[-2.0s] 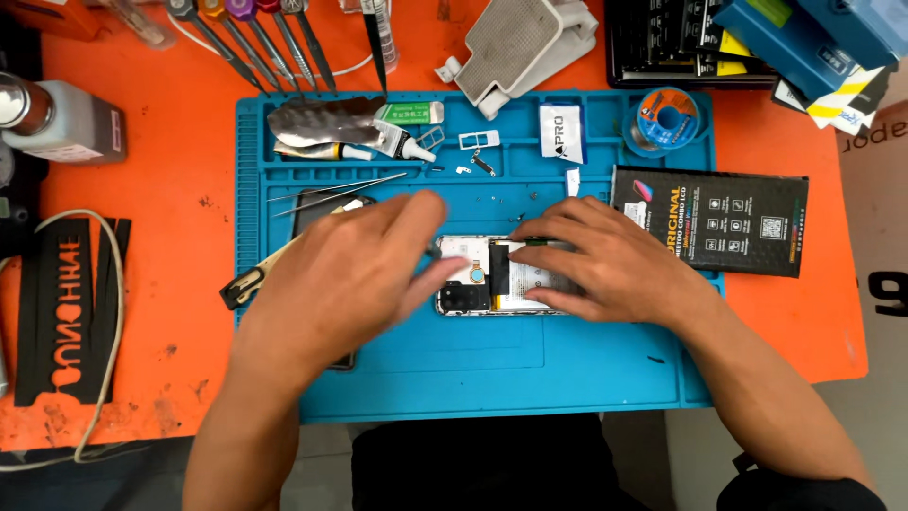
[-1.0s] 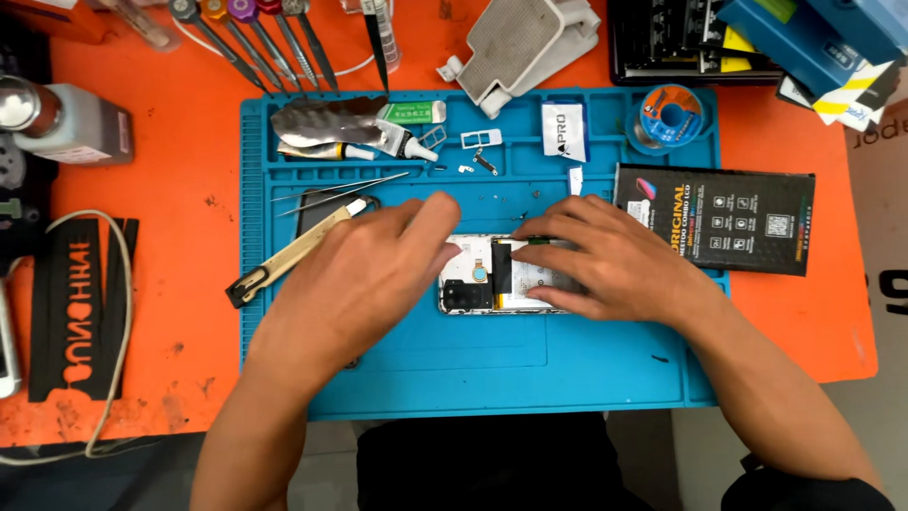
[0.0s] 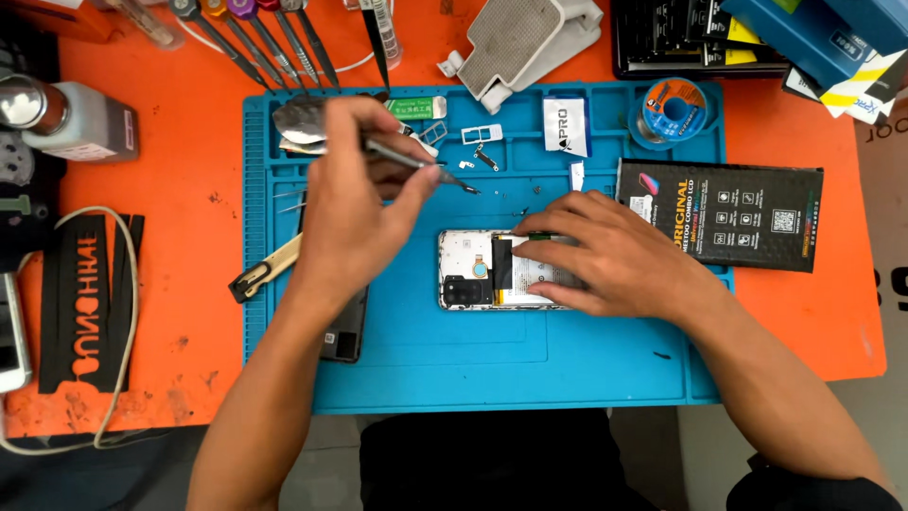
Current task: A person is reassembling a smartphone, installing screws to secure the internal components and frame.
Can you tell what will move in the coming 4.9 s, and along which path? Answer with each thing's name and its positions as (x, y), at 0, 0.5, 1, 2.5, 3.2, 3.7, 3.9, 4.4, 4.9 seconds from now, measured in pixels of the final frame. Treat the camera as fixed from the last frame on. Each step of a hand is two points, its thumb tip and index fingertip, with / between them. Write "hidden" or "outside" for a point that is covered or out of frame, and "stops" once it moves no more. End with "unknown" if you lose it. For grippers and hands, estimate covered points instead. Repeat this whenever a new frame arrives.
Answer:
silver precision screwdriver: (411, 162) (362, 281) (359, 280) (356, 286) hidden hidden hidden hidden (417, 177)
left hand: (440, 173)/(401, 136) (387, 282)/(333, 268) (378, 280)/(328, 271) (381, 288)/(325, 281) (426, 306)/(435, 284) (423, 296)/(454, 280) (444, 289)/(443, 276) (420, 294)/(432, 297) (438, 191)/(415, 155)

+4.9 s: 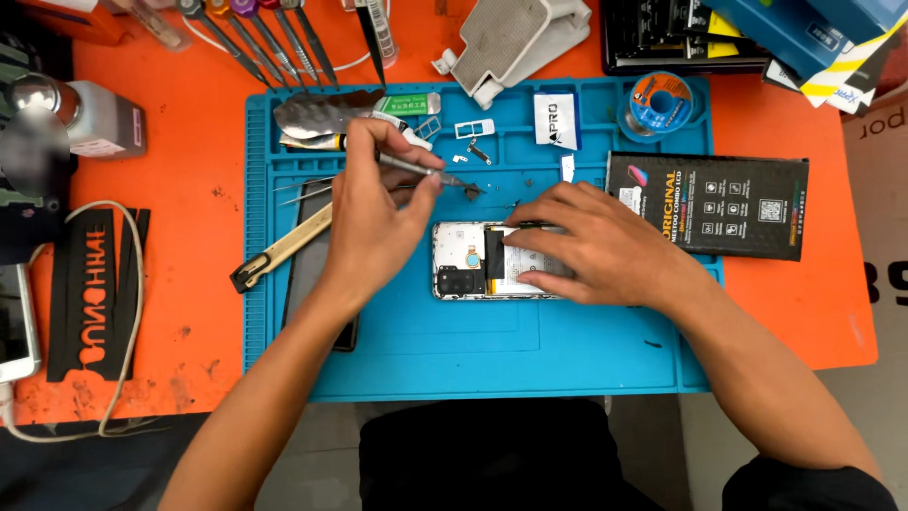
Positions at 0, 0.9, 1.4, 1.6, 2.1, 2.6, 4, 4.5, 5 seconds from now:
silver precision screwdriver: (411, 166) (366, 255) (370, 255) (370, 256) (373, 263) (381, 268) (379, 259) (377, 249) (372, 251)
left hand: (432, 180)/(408, 144) (379, 258)/(332, 232) (385, 259)/(336, 234) (381, 261)/(334, 235) (388, 265)/(347, 247) (397, 272)/(359, 253) (394, 265)/(359, 245) (388, 256)/(345, 228) (392, 258)/(342, 237)
right hand: (516, 275)/(509, 244) (515, 275)/(508, 246) (517, 275)/(508, 246) (517, 273)/(508, 244) (518, 274)/(509, 245) (518, 274)/(509, 243) (488, 315)/(471, 269) (494, 307)/(474, 262) (490, 323)/(456, 274)

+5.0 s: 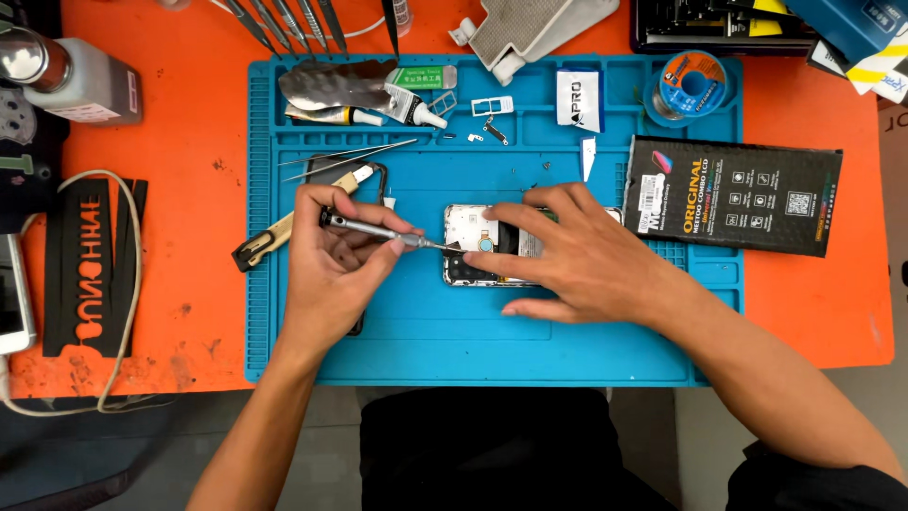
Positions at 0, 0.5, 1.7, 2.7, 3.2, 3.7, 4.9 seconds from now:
silver precision screwdriver: (384, 233) (378, 231) (387, 238) hidden hidden hidden (384, 188)
left hand: (405, 241)/(353, 217) (397, 238)/(345, 217) (403, 245)/(359, 224) (495, 263)/(458, 248) (476, 243)/(454, 253) (460, 270)/(488, 258) (395, 195)/(340, 165)
right hand: (502, 311)/(470, 259) (509, 298)/(488, 251) (506, 306)/(478, 258) (514, 292)/(497, 237) (535, 279)/(528, 213) (544, 289)/(562, 213) (542, 284)/(563, 217)

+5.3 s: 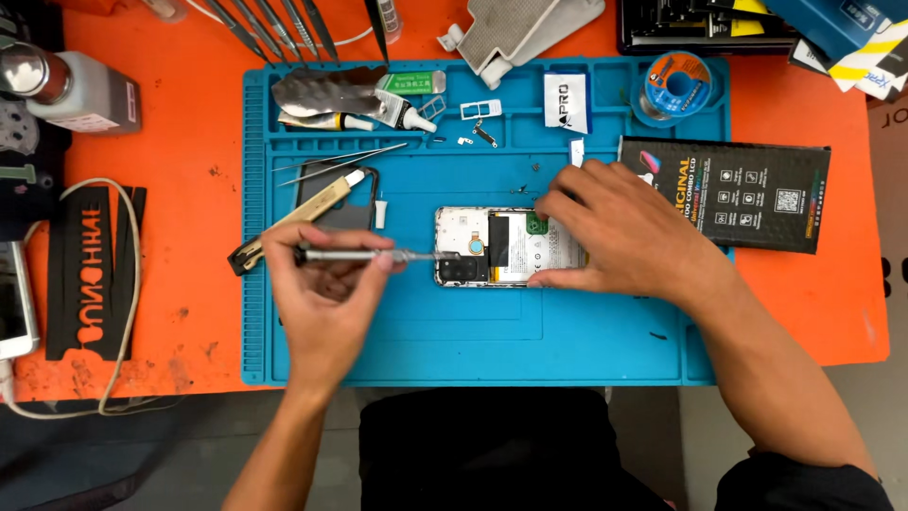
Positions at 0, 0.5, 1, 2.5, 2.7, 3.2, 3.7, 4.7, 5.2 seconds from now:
silver precision screwdriver: (366, 255) (351, 291) (352, 288) (352, 286) (352, 286) (366, 302) hidden hidden (443, 192)
left hand: (388, 259)/(328, 246) (374, 291)/(316, 289) (375, 290)/(316, 288) (373, 284)/(317, 279) (373, 283)/(316, 280) (390, 301)/(329, 301) (438, 298)/(417, 303) (432, 309)/(429, 306) (464, 204)/(429, 173)

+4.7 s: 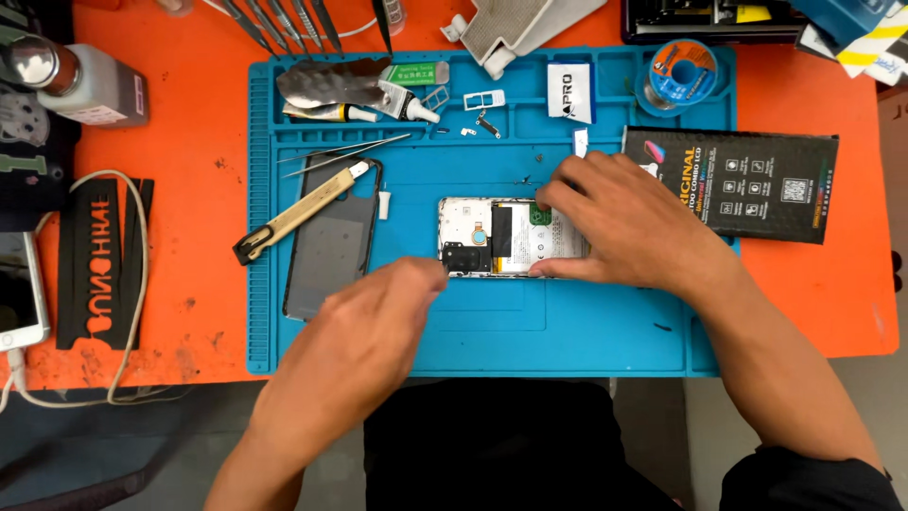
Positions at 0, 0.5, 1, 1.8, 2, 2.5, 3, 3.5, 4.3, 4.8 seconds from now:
silver precision screwdriver: hidden (445, 177) (442, 166) (381, 255) (378, 252) (375, 254) (374, 257) stops
left hand: (435, 295)/(432, 292) (466, 191)/(431, 158) (468, 180)/(439, 151) (402, 257)/(351, 240) (399, 256)/(348, 239) (398, 259)/(345, 243) (396, 259)/(344, 243) (389, 257)/(332, 246) stops
right hand: (535, 276)/(547, 206) (541, 272)/(547, 203) (541, 271)/(548, 203) (538, 268)/(546, 202) (538, 268)/(546, 200) (526, 279)/(524, 217) (494, 318)/(461, 276) (499, 312)/(460, 271) (488, 317)/(462, 270) (500, 324)/(466, 271)

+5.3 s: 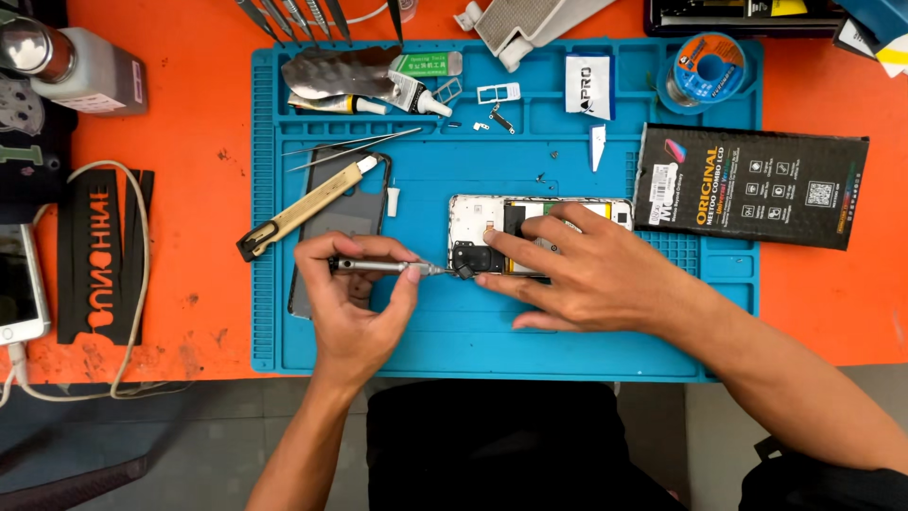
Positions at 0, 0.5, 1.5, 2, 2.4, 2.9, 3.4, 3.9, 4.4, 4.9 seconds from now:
silver precision screwdriver: (389, 267) (388, 264) (386, 264) hidden hidden hidden hidden hidden hidden (456, 266)
left hand: (418, 270)/(363, 255) (414, 268)/(361, 253) (412, 268)/(358, 254) (465, 293)/(462, 303) (478, 290)/(469, 282) (488, 282)/(473, 286) (461, 314)/(484, 287) (469, 298)/(494, 271) (472, 290)/(471, 277) (469, 281)/(462, 248)
right hand: (511, 327)/(479, 277) (512, 330)/(486, 279) (511, 328)/(485, 279) (519, 322)/(502, 279) (547, 308)/(535, 258) (545, 276)/(547, 216) stops

